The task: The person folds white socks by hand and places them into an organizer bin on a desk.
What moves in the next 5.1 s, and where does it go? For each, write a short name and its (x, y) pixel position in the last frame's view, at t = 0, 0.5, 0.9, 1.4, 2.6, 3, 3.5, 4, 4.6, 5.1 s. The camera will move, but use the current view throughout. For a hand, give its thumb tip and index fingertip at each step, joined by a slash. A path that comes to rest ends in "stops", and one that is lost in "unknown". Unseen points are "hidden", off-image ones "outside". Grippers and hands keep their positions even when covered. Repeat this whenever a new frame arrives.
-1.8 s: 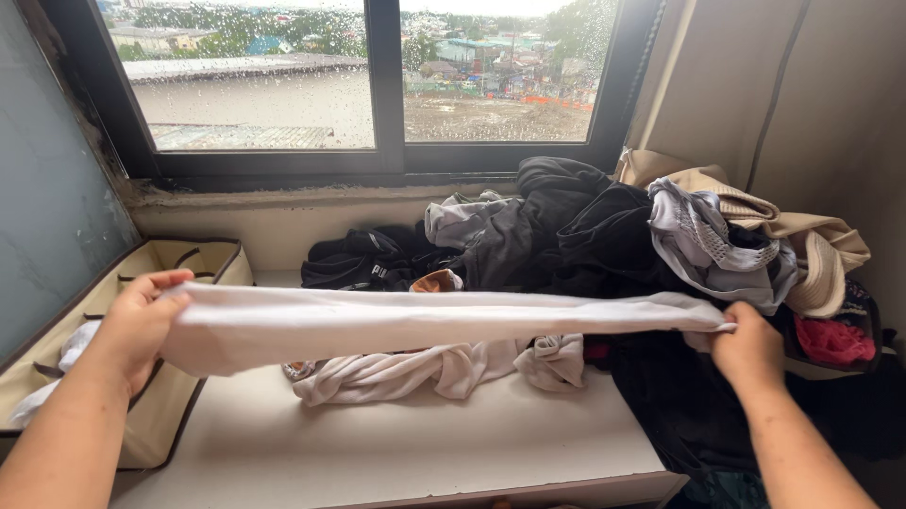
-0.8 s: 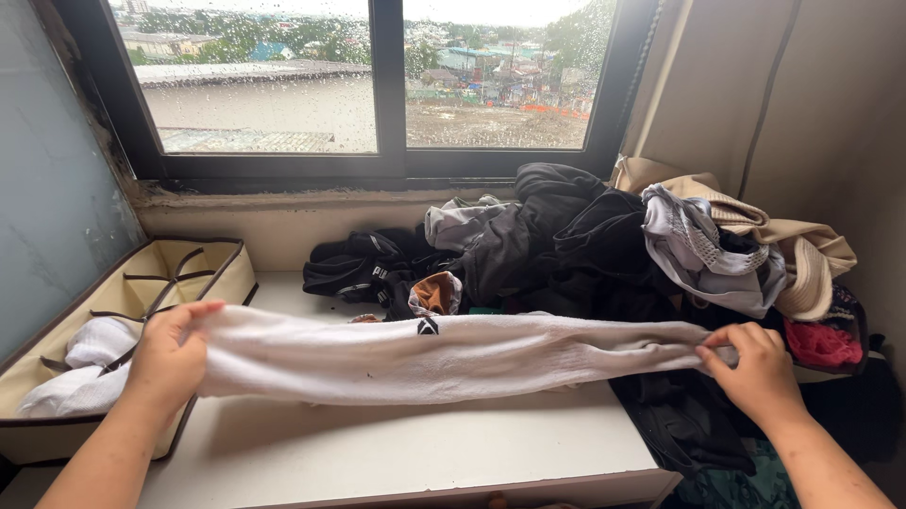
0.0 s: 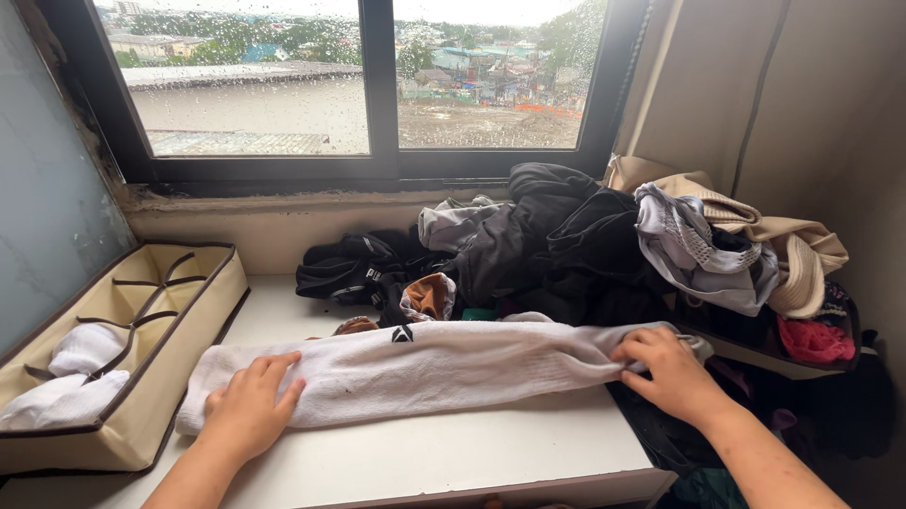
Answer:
long white sock with black logo: (432, 369) (433, 357) (435, 362) (416, 374) (425, 399) (425, 397) (426, 426) stops
long white sock with black logo: (527, 318) (527, 318) (527, 318) (527, 318) (527, 318) (481, 332) (498, 297) (545, 321) (494, 271) (467, 318)
left hand: (300, 384)/(294, 358) (302, 406)/(278, 349) (239, 402)/(256, 376) (167, 356)/(169, 336) (291, 378)/(281, 350) (383, 391)/(365, 335) (385, 400)/(365, 335) (388, 382)/(385, 367) (288, 272)/(275, 266) (201, 354)/(208, 332)
right hand: (622, 374)/(622, 356) (653, 302)/(647, 302) (639, 317)/(636, 316) (651, 322)/(652, 327) (619, 348)/(639, 337) (529, 340)/(531, 306) (651, 230)/(649, 233) (632, 216)/(631, 220) (662, 281)/(664, 259) (688, 271)/(701, 265)

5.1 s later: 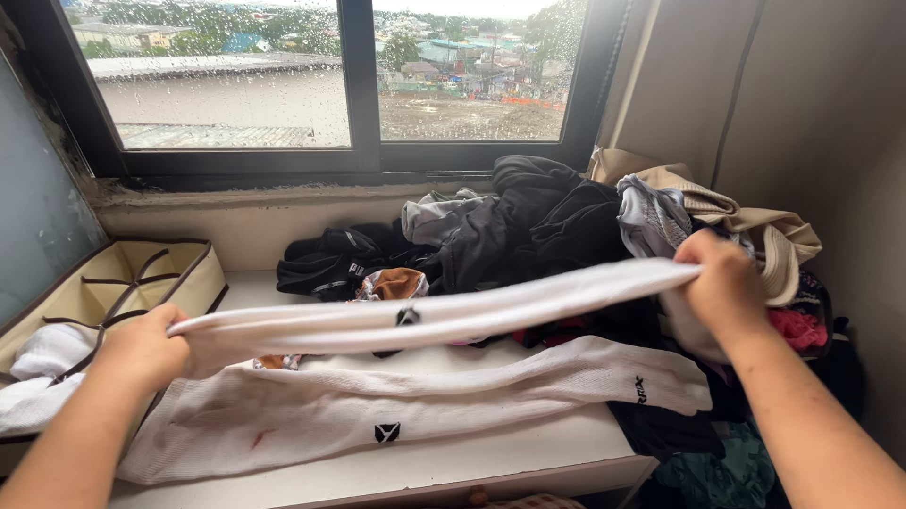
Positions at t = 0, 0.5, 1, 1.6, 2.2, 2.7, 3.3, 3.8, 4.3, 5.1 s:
long white sock with black logo: (446, 317) (426, 380) (417, 387) (413, 398) (415, 387) (406, 390) (411, 400) (404, 390) (415, 402) (419, 401)
left hand: (178, 356)/(185, 334) (186, 339)/(195, 350) (182, 371)/(177, 369) (124, 389)/(154, 360) (138, 347)/(148, 364) (108, 323)/(140, 328) (173, 382)/(151, 377) (114, 328)/(128, 318) (156, 405)/(159, 394) (279, 404)/(251, 365)
right hand: (669, 265)/(682, 259) (655, 391)/(605, 351) (683, 373)/(659, 352) (675, 373)/(650, 347) (681, 370)/(675, 354) (691, 378)/(686, 366) (693, 379)/(686, 367) (696, 380)/(687, 368) (705, 355)/(699, 338) (681, 379)/(681, 385)

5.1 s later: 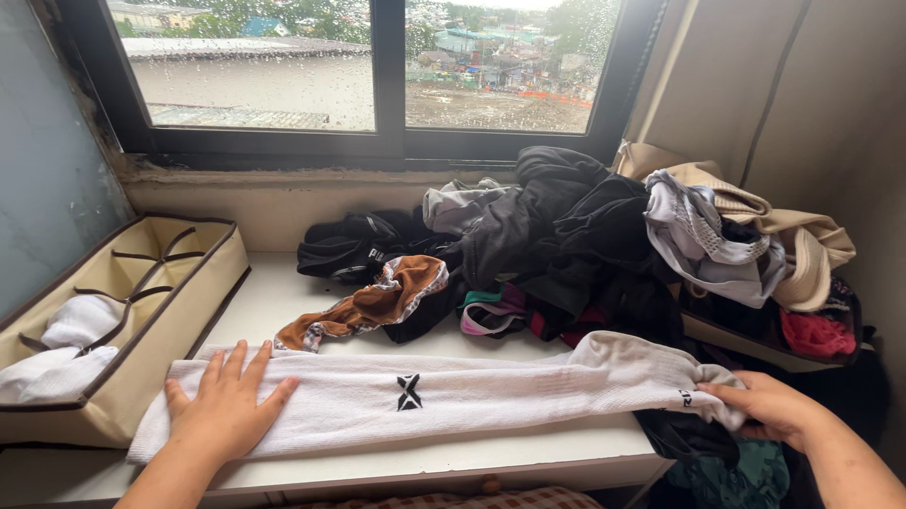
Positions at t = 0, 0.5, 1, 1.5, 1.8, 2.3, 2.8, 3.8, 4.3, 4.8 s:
long white sock with black logo: (432, 413) (426, 416) (422, 416) (417, 418) (414, 417) (409, 409) (390, 410) (346, 418) (341, 426) (339, 433)
long white sock with black logo: (436, 392) (432, 393) (428, 394) (421, 396) (418, 395) (412, 389) (393, 394) (347, 406) (342, 414) (342, 419)
left hand: (292, 386)/(265, 346) (288, 388)/(260, 348) (288, 387)/(261, 349) (288, 390)/(261, 350) (290, 387)/(265, 346) (368, 375)/(366, 372) (363, 370)/(355, 370) (457, 419)/(452, 362) (479, 423)/(457, 359) (479, 430)/(447, 358)
right hand: (703, 382)/(701, 389) (701, 376)/(702, 345) (651, 376)/(674, 336) (627, 394)/(617, 367) (614, 389)/(622, 341) (611, 361)/(617, 338) (558, 373)/(556, 360) (523, 385)/(535, 321) (493, 394)/(476, 330) (481, 381)/(473, 345)

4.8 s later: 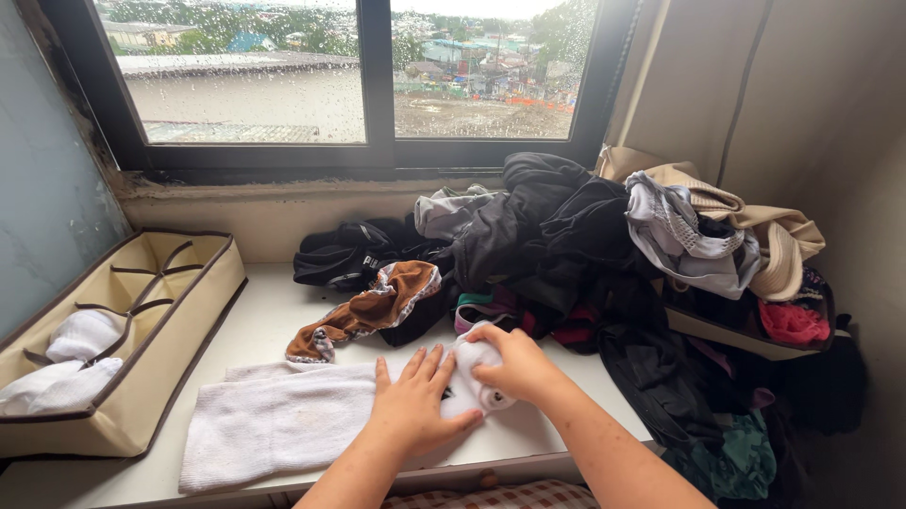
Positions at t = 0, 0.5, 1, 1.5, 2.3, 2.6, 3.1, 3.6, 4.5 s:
long white sock with black logo: (347, 423) (353, 423) (433, 397) (432, 394) (420, 403) (420, 411) (426, 390) (442, 377) (482, 385)
long white sock with black logo: (347, 414) (353, 413) (436, 390) (435, 384) (425, 383) (419, 389) (429, 375) (442, 370) (482, 380)
left hand: (478, 420)/(445, 354) (450, 407)/(432, 358) (436, 405)/(423, 359) (426, 410)/(414, 364) (367, 355)/(351, 353) (402, 388)/(357, 373) (407, 361)/(406, 371) (415, 347)/(427, 355) (455, 349)/(462, 345)
right hand: (477, 374)/(469, 341) (464, 354)/(447, 319) (498, 364)/(484, 317) (466, 363)/(465, 333) (465, 378)/(453, 341) (449, 387)/(415, 349) (427, 389)/(444, 321) (428, 389)/(450, 331) (498, 367)/(461, 345)

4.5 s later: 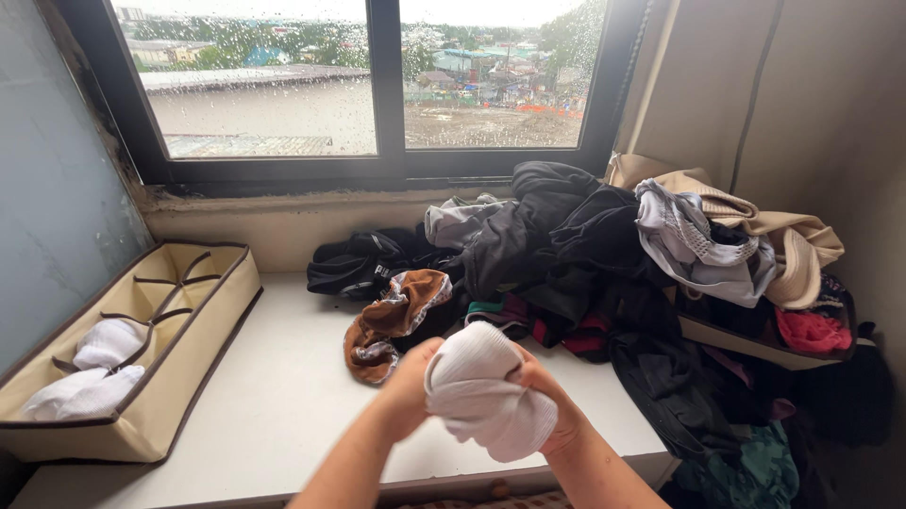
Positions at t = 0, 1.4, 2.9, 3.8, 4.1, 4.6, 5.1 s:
long white sock with black logo: (488, 393) (453, 339) (162, 310) (147, 318) (143, 315) (152, 310) (177, 303)
long white sock with black logo: (488, 389) (453, 339) (162, 310) (147, 318) (143, 315) (152, 310) (177, 303)
left hand: (461, 357)/(469, 353) (400, 326)/(384, 322) (169, 296)/(133, 289) (123, 353)/(118, 346) (119, 332)/(111, 335) (115, 335)/(125, 334) (255, 289)/(248, 272)
right hand: (504, 375)/(467, 354) (488, 317)/(468, 312) (187, 352)/(209, 313) (148, 318)/(136, 315) (148, 328)/(143, 328) (175, 316)/(158, 303) (353, 266)/(346, 261)

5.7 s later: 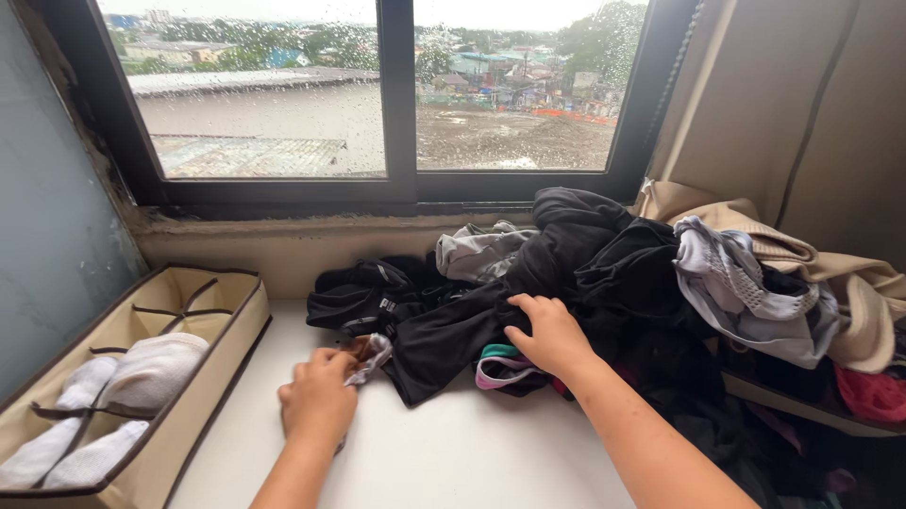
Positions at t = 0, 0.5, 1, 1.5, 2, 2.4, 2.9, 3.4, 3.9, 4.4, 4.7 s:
brown garment with patterned trim: (360, 356) (336, 407) stops
light grey patterned sock: (478, 253) (531, 270) (505, 294) (384, 324) (381, 327) (460, 335) (559, 432) (550, 426) (534, 420) stops
black garment: (467, 329) (511, 346) (519, 343) (504, 357) (499, 357) (564, 345) stops
left hand: (350, 389)/(353, 361) (508, 411)/(506, 368) (471, 355)/(451, 325) (316, 350)/(325, 355) (361, 356)/(348, 348) (341, 349)/(331, 357) (399, 371)/(388, 364) (557, 423)/(540, 403) (606, 437)/(601, 439) (605, 445)/(601, 442) (599, 444)/(597, 455)
right hand: (508, 334)/(511, 302) (522, 303)/(520, 270) (438, 354)/(427, 340) (559, 335)/(566, 288) (526, 316)/(518, 276) (611, 278)/(600, 280) (696, 414)/(681, 407) (676, 418)/(654, 413) (635, 446)/(634, 444) (624, 460)/(623, 456) (608, 454)/(606, 449)

